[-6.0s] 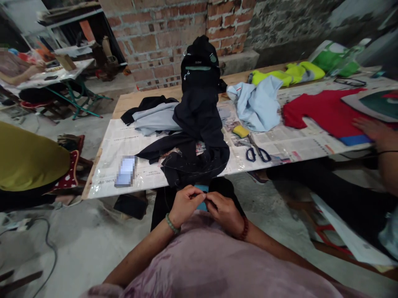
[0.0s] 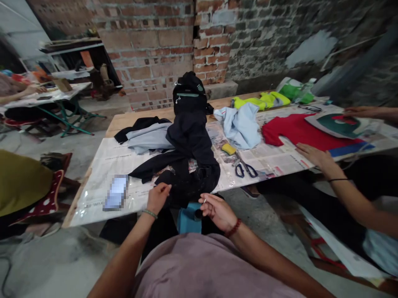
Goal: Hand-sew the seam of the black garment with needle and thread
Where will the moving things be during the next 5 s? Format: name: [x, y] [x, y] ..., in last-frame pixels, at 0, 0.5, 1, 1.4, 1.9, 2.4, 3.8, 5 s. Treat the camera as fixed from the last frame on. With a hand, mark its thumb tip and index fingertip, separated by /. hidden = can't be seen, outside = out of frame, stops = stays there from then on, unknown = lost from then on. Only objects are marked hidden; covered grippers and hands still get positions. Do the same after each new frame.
left hand: [171, 185]/[170, 190] [168, 191]/[167, 182] [173, 191]/[174, 191] [173, 191]/[175, 193] [173, 192]/[175, 193] [173, 190]/[173, 190] [202, 167]/[203, 167] [231, 186]/[229, 187]
right hand: [204, 196]/[201, 197] [175, 187]/[173, 190] [179, 191]/[178, 193] [177, 194]/[179, 197] [194, 193]/[192, 188] [258, 178]/[256, 177] [225, 193]/[226, 200] [226, 195]/[225, 200]

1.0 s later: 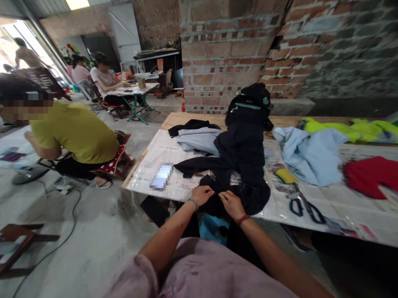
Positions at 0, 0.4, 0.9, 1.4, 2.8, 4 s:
black garment: [230, 176] [229, 180] [233, 178] [237, 178] [240, 172] [238, 176]
left hand: [213, 192]/[212, 192] [213, 192]/[213, 195] [213, 193]/[213, 194] [214, 191]/[213, 191] [251, 180]/[252, 180] [283, 215]/[279, 214]
right hand: [220, 194]/[217, 196] [216, 197]/[216, 200] [239, 203]/[236, 197] [330, 222]/[325, 220] [273, 219]/[272, 227] [275, 221]/[272, 226]

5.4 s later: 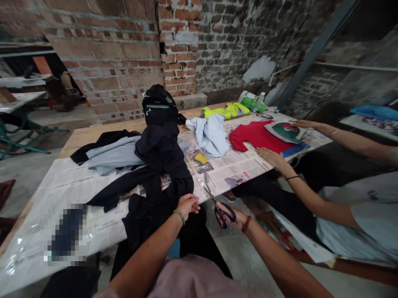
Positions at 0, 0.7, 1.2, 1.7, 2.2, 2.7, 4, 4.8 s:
large dark-handled scissors: [218, 207] [210, 202] [227, 178] [228, 182] stops
sewing needle with black thread: hidden hidden hidden hidden hidden [155, 255] [154, 239] [158, 234]
left hand: [200, 198]/[197, 200] [201, 203]/[199, 205] [209, 228]/[208, 231] [198, 236]/[195, 237] [168, 217]/[168, 218] [137, 249]/[141, 245] [144, 237]/[144, 239] [152, 231]/[152, 234]
right hand: [217, 203]/[212, 208] [206, 198]/[207, 204] [227, 179]/[229, 178] [207, 172]/[205, 169] [200, 210]/[199, 211] [165, 246]/[164, 248] [159, 235]/[158, 235] [162, 232]/[160, 233]

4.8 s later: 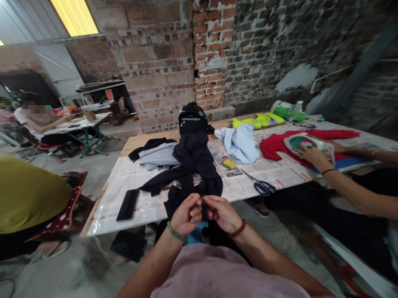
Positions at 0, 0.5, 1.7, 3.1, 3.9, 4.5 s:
sewing needle with black thread: [201, 199] [203, 201] [206, 197] [208, 210] [206, 208] [203, 208]
left hand: [197, 196]/[197, 199] [199, 196]/[198, 200] [192, 198]/[191, 202] [204, 211]/[204, 216] [201, 209]/[201, 213] [203, 210]/[203, 212]
right hand: [205, 198]/[202, 201] [204, 200]/[202, 203] [216, 196]/[218, 201] [214, 207]/[212, 210] [212, 202]/[209, 207] [205, 210]/[203, 206]

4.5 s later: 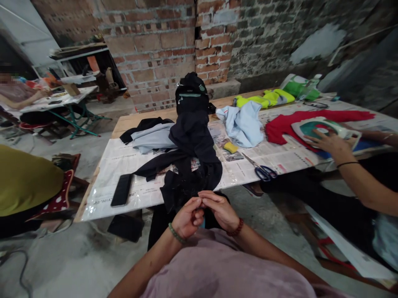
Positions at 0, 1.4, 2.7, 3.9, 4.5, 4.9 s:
sewing needle with black thread: [201, 199] [201, 203] [199, 209] stops
left hand: [201, 200]/[200, 202] [199, 204]/[199, 205] [201, 211]/[199, 217] [198, 207]/[199, 217] [197, 209]/[196, 214] [196, 208]/[195, 214]
right hand: [203, 200]/[200, 196] [204, 203]/[201, 206] [201, 209]/[203, 214] [201, 208]/[204, 214] [202, 205]/[200, 205] [200, 209]/[198, 209]

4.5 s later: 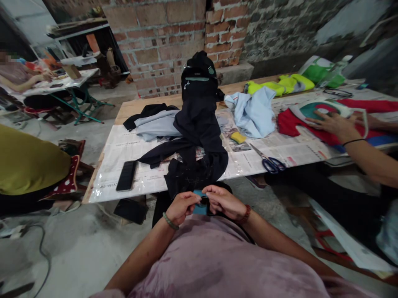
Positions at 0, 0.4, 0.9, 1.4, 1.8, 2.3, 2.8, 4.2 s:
sewing needle with black thread: [203, 196] [202, 197] [209, 188] [209, 193] [209, 199] [209, 200] [204, 193] [205, 199]
left hand: [201, 196]/[200, 201] [200, 196]/[199, 201] [191, 196]/[193, 202] [195, 267]/[199, 272] [204, 196]/[208, 201] [208, 202]/[210, 206] [202, 192]/[203, 191] [203, 200]/[200, 203]
right hand: [206, 193]/[204, 193] [204, 197]/[202, 197] [213, 187]/[211, 189] [215, 192]/[213, 193] [212, 197]/[210, 200] [212, 196]/[209, 198] [205, 197]/[203, 199] [207, 197]/[206, 200]

